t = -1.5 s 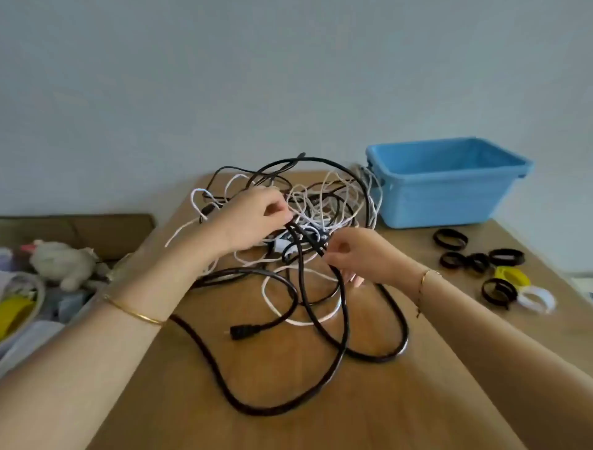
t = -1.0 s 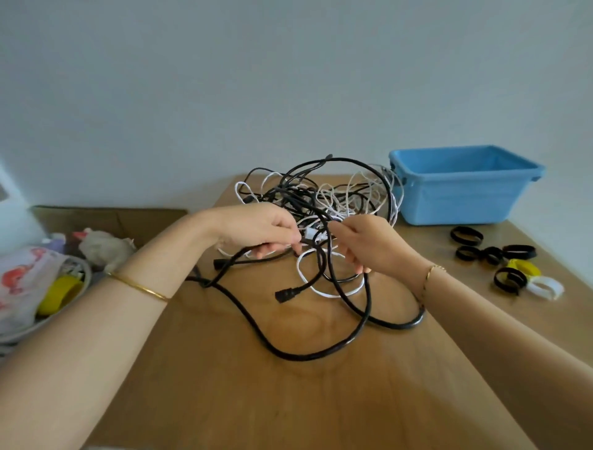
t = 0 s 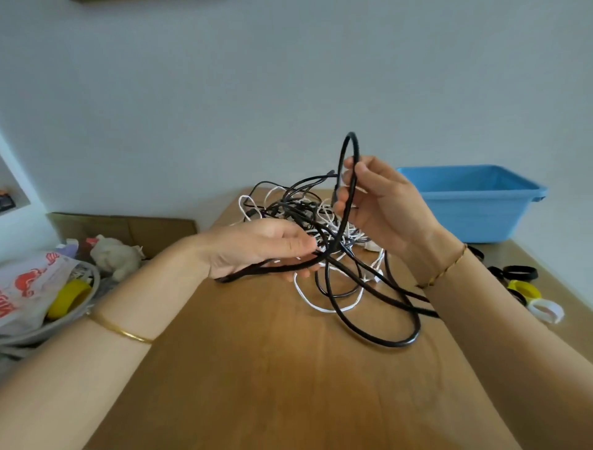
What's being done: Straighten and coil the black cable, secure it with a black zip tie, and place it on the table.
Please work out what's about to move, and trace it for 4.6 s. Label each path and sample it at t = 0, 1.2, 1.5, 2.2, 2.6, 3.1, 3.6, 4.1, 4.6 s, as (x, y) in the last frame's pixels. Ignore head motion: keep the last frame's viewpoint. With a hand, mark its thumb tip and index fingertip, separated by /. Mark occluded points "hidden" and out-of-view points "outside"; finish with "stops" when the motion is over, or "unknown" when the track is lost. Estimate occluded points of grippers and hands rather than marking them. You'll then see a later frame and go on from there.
thick black HDMI cable: (338, 251) (373, 198) (393, 214) (359, 234) (351, 231) (371, 205) (361, 182) (329, 162) (323, 182)
left hand: (324, 247)/(316, 261) (236, 198)/(247, 186) (313, 230)/(313, 225) (338, 123)/(350, 114) (326, 114)/(323, 107) (341, 144)/(330, 112) (352, 200)/(353, 219) (288, 100)/(323, 113) (287, 105)/(326, 110)
right hand: (351, 165)/(345, 166) (424, 169)/(433, 156) (409, 118)/(396, 107) (340, 234)/(340, 218) (329, 253)/(338, 261) (363, 174)/(351, 227) (404, 131)/(405, 153) (368, 162)/(367, 196) (323, 212)/(334, 224)

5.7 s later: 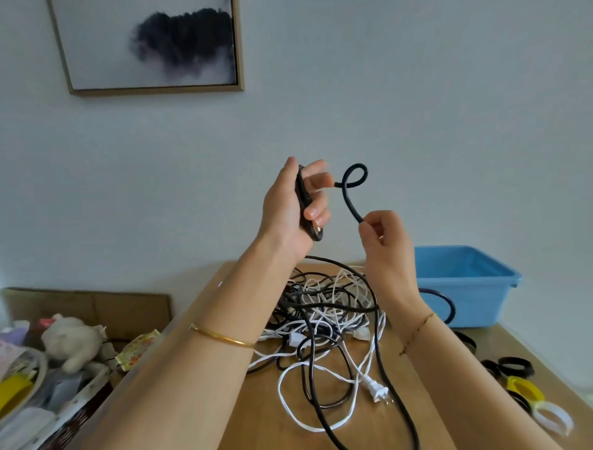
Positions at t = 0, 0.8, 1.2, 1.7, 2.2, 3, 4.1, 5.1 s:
thick black HDMI cable: (338, 209) (370, 206) (353, 204) (329, 236) (325, 242) (324, 253) (332, 223) (322, 274)
left hand: (295, 165)/(330, 166) (335, 176)/(359, 178) (303, 151)/(337, 149) (286, 156)/(298, 159) (282, 155)/(291, 155) (322, 205)/(309, 182) (342, 198)/(366, 247) (291, 188)/(302, 205)
right hand: (365, 221)/(360, 223) (400, 195)/(392, 207) (396, 225)/(394, 242) (349, 272)/(369, 297) (346, 288)/(368, 303) (361, 264)/(355, 272) (363, 214)/(384, 222) (342, 305)/(330, 301)

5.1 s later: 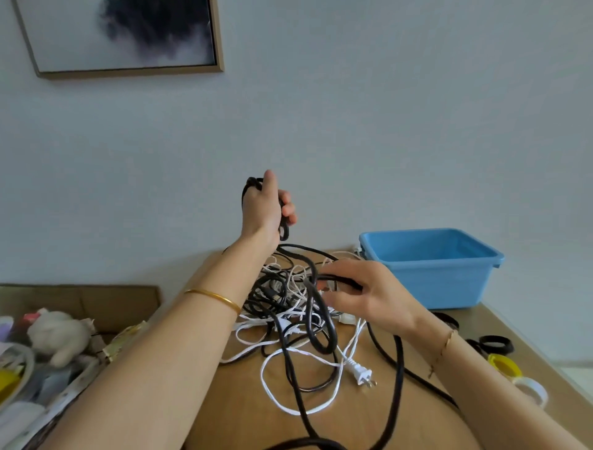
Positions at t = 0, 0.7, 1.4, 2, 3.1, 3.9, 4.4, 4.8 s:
thick black HDMI cable: (301, 260) (320, 245) (280, 246) (297, 252) (285, 252) (220, 259) (205, 273) (230, 283)
left hand: (270, 173)/(280, 190) (340, 214)/(326, 243) (273, 263)/(264, 265) (310, 234)/(339, 261) (276, 206)/(285, 206) (210, 218)/(210, 219) (220, 223)/(226, 254) (256, 243)/(258, 279)
right hand: (320, 290)/(308, 286) (347, 232)/(354, 260) (375, 212)/(373, 212) (330, 256)/(327, 268) (281, 301)/(280, 320) (220, 307)/(206, 336) (231, 318)/(250, 329) (260, 270)/(264, 261)

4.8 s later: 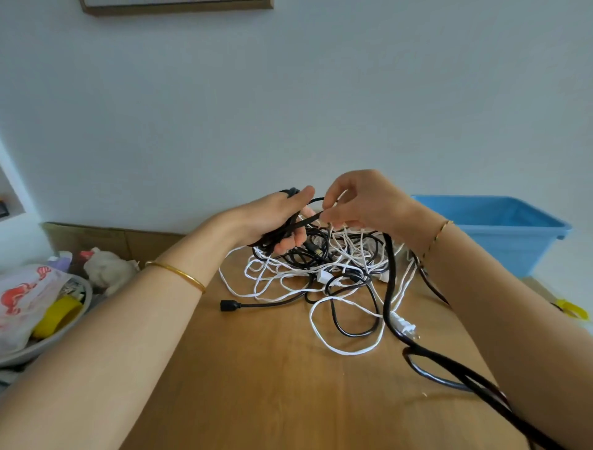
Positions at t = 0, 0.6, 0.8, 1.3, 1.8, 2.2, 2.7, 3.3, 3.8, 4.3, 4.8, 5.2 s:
thick black HDMI cable: (287, 227) (310, 237) (311, 233) (352, 227) (405, 275) (412, 275) (396, 265) (383, 260) (324, 262) (270, 268) (222, 267) (225, 280)
bunch of black cable ties: (539, 302) (539, 302) (539, 302) (539, 302) (507, 295) (494, 294) (462, 294) (470, 299) stops
yellow cable tie: (572, 310) (572, 310) (572, 310) (572, 310) outside (570, 313) (536, 308) (502, 303) stops
white cable tie: (588, 330) (588, 330) (588, 330) (588, 330) outside hidden hidden hidden (523, 321) stops
left hand: (315, 190)/(314, 227) (349, 212)/(344, 237) (349, 194)/(351, 206) (359, 177)/(370, 189) (402, 227)/(407, 238) (408, 233)/(414, 240) (393, 223)/(405, 231) (373, 220)/(391, 229) (303, 218)/(314, 228) (257, 219)/(272, 238) (233, 242)/(227, 259) (250, 259)/(258, 284)
right hand: (319, 217)/(324, 208) (347, 234)/(359, 221) (354, 237)/(370, 241) (339, 244)/(352, 262) (526, 278)/(530, 268) (502, 279)/(519, 277) (470, 275)/(472, 273) (542, 280)/(571, 224) (435, 234)/(473, 194) (332, 309)/(332, 318) (266, 250)/(266, 256) (273, 233)/(270, 246)

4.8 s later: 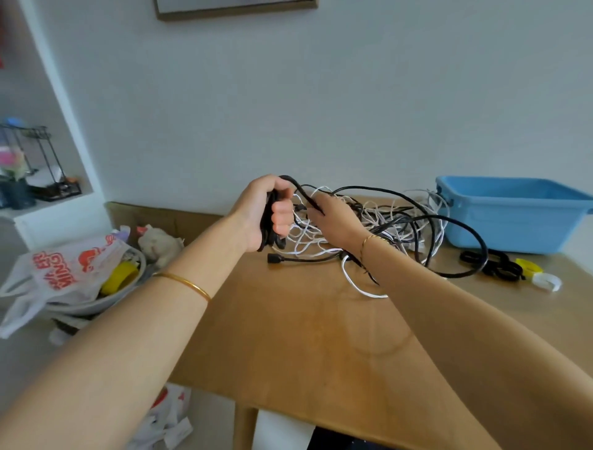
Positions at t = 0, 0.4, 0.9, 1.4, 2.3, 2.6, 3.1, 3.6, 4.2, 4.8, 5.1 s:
thick black HDMI cable: (276, 213) (279, 221) (288, 190) (288, 172) (314, 199) (295, 203) (291, 208) (311, 216) (304, 179) (275, 190) (276, 185)
left hand: (288, 189)/(286, 197) (305, 194)/(312, 212) (281, 147)/(302, 147) (292, 138)/(303, 140) (349, 211)/(313, 214) (298, 221)/(288, 221) (297, 207)/(297, 220) (340, 211)/(340, 233) (307, 134)/(334, 139) (262, 164)/(265, 166) (288, 180)/(294, 191)
right hand: (309, 206)/(309, 212) (317, 191)/(313, 203) (315, 233)/(316, 237) (306, 227)/(317, 222) (374, 205)/(361, 197) (420, 183)/(405, 168) (380, 214)/(362, 206) (354, 187)/(358, 201) (346, 222)/(342, 222) (329, 231)/(353, 243) (345, 181)/(357, 204)

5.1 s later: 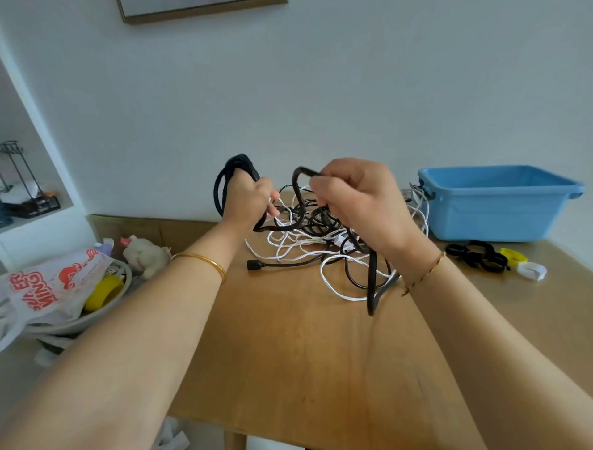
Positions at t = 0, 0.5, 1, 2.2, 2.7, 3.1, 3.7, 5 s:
thick black HDMI cable: (246, 190) (298, 228) (287, 219) (288, 180) (285, 179) (281, 160) (282, 179) (298, 235)
left hand: (261, 184)/(270, 194) (320, 180)/(338, 242) (305, 170)/(336, 232) (275, 145)/(286, 149) (292, 152)/(313, 165) (310, 157)/(305, 167) (308, 187)/(294, 188) (326, 222)/(317, 246)
right hand: (313, 183)/(326, 207) (348, 147)/(345, 168) (357, 154)/(357, 172) (324, 253)/(325, 256) (332, 236)/(344, 238) (349, 212)/(340, 217) (342, 224)/(340, 228) (348, 195)/(347, 191)

